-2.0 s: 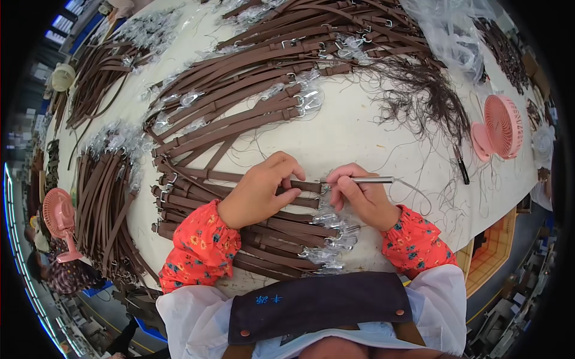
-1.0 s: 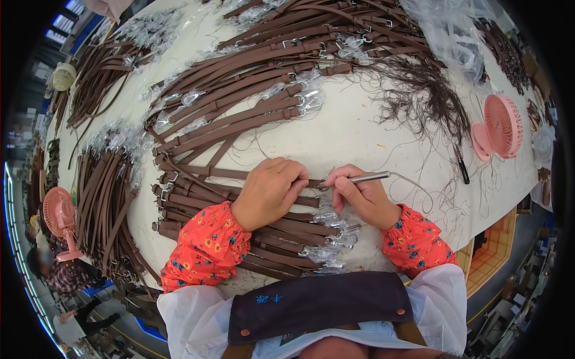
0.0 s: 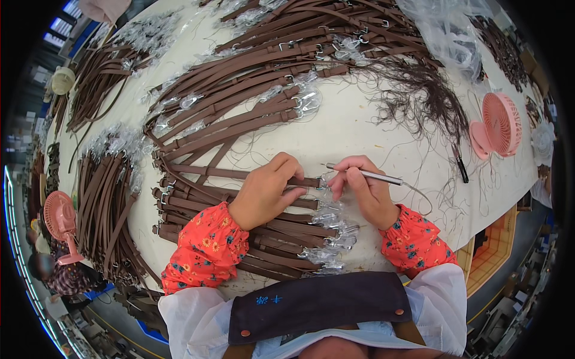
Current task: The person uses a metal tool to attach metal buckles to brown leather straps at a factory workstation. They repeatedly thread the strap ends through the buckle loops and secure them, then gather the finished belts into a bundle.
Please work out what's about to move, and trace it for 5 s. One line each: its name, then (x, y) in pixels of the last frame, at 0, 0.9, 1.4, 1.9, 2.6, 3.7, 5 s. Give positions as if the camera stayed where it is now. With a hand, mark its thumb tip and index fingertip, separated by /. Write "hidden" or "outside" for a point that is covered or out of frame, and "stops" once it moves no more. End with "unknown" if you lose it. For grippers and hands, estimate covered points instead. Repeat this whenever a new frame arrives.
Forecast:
corded metal pen tool: (368, 174) (365, 178) (356, 183) (358, 181) (360, 180) (342, 181) (364, 177)
brown leather strap with metal clasp: (232, 131) (232, 131) (232, 131) (232, 131) (232, 131) (236, 174) (234, 171)
left hand: (301, 192)/(300, 180) (305, 184)/(305, 181) (299, 185)/(297, 183) (298, 187)/(296, 185) (297, 194)/(297, 189) (308, 191)/(310, 174) (299, 182)/(297, 178)
right hand: (350, 172)/(337, 168) (345, 178)/(332, 181) (335, 186)/(325, 192) (337, 184)/(326, 188) (341, 180)/(328, 180) (330, 187)/(327, 171) (343, 179)/(331, 180)

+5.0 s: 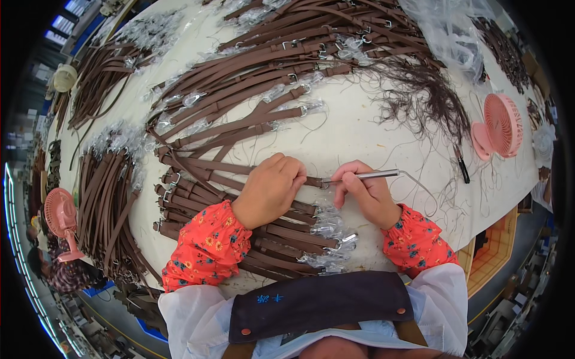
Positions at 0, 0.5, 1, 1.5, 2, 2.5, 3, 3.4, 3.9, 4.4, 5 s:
left hand: (302, 180)/(300, 176) (302, 180)/(301, 173) (291, 170)/(292, 165) (307, 179)/(313, 173) (304, 184)/(302, 180) (299, 185)/(296, 175) (300, 185)/(302, 173) (303, 178)/(306, 174) (303, 184)/(302, 179) (303, 184)/(301, 179) (305, 180)/(306, 175)

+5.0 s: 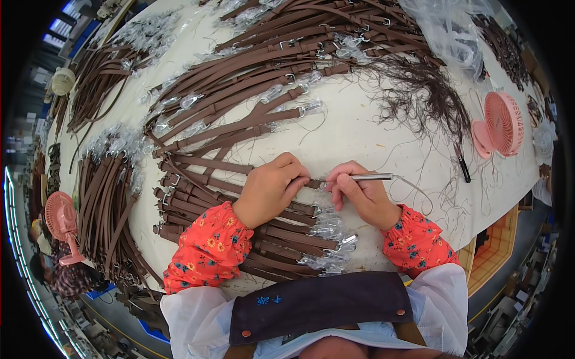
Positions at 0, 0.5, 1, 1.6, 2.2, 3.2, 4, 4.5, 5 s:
brown leather strap with metal clasp: (237, 168) (237, 168) (227, 183) hidden hidden hidden hidden hidden hidden
brown leather strap with metal clasp: (218, 144) (218, 144) (218, 144) (234, 159) (234, 171) (244, 165) stops
brown leather strap with metal clasp: (235, 127) (235, 127) (235, 127) (247, 148) (256, 149) stops
left hand: (304, 181)/(304, 177) (300, 182)/(300, 179) (293, 201)/(293, 198) (292, 175)/(299, 162) (301, 192)/(306, 183) (309, 194)/(319, 188) (303, 187)/(304, 180) (303, 188)/(300, 184) (300, 190)/(301, 184)
right hand: (341, 178)/(330, 180) (339, 180)/(327, 183) (342, 180)/(330, 180) (353, 172)/(340, 165) (348, 180)/(336, 170) (343, 172)/(338, 161) (337, 181)/(328, 185) stops

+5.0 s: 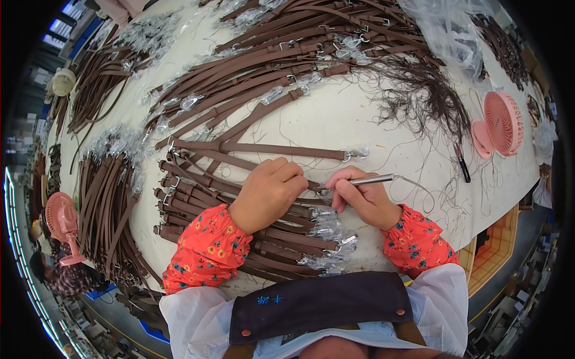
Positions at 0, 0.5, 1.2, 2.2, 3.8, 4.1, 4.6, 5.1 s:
corded metal pen tool: (362, 181) (357, 180) (357, 181) (373, 175) (361, 180) (361, 179) (369, 184) (352, 169)
brown leather strap with metal clasp: (241, 163) (240, 164) (241, 163) (240, 183) (238, 183) (239, 183) (236, 184) hidden
left hand: (300, 191)/(301, 185) (301, 187)/(302, 183) (300, 184)/(299, 178) (309, 193)/(314, 174) (305, 182)/(304, 179) (305, 183)/(303, 181) (305, 191)/(306, 185) (313, 183)/(313, 168)
right hand: (339, 184)/(330, 186) (337, 184)/(327, 189) (336, 183)/(327, 187) (357, 171)/(342, 166) (340, 181)/(330, 186) (339, 180)/(329, 185) (351, 179)/(342, 176) (343, 173)/(339, 158)

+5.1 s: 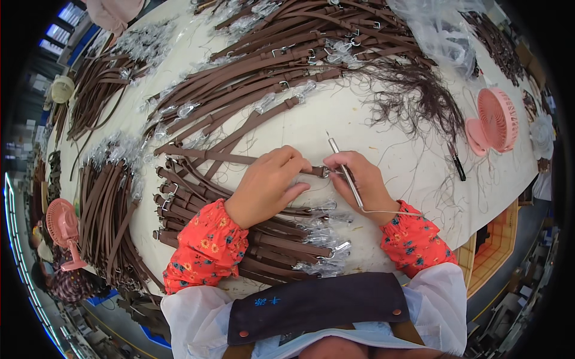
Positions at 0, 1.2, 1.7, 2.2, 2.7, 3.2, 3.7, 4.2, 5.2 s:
corded metal pen tool: (345, 171) (358, 176) (361, 175) (361, 175) (367, 172) (372, 163) (367, 165) (362, 170) (365, 166)
left hand: (307, 186)/(306, 172) (304, 179)/(303, 176) (302, 187)/(301, 185) (302, 189)/(301, 187) (299, 187)/(299, 179) (313, 190)/(322, 177) (306, 178)/(306, 174) (307, 181)/(302, 179) (308, 190)/(314, 185)
right hand: (337, 176)/(332, 162) (337, 179)/(328, 183) (341, 175)/(330, 178) (339, 175)/(328, 178) (351, 169)/(339, 167) (360, 159)/(346, 153) (355, 159)/(341, 166) (344, 168)/(331, 176) (353, 161)/(338, 164)

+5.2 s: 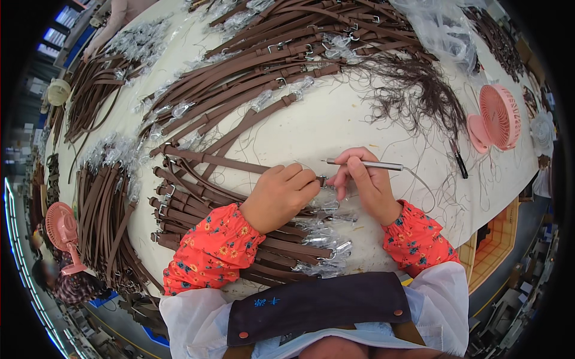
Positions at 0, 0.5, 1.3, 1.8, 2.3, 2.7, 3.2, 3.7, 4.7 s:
corded metal pen tool: (366, 164) (360, 169) (361, 172) (333, 188) (332, 199) (336, 181) (339, 180) (355, 167) (365, 166)
brown leather strap with metal clasp: (243, 166) (241, 166) (226, 163) (234, 170) (257, 200) (221, 195) (221, 195) hidden hidden
brown leather strap with metal clasp: (242, 128) (242, 128) (242, 128) (242, 128) (229, 157) (224, 188) (225, 190) (233, 190) (233, 191)
left hand: (307, 190)/(313, 184) (306, 179)/(303, 175) (284, 162)/(284, 154) (243, 219)/(244, 209) (276, 138)/(281, 120) (292, 189)/(298, 174) (287, 193)/(293, 176) (307, 194)/(312, 190) (306, 195)/(308, 188)
right hand: (353, 159)/(337, 162) (342, 168)/(331, 180) (345, 170)/(331, 175) (325, 194)/(315, 186) (323, 206)/(314, 200) (328, 185)/(320, 175) (330, 186)/(326, 177) (346, 168)/(333, 152) (357, 162)/(340, 161)

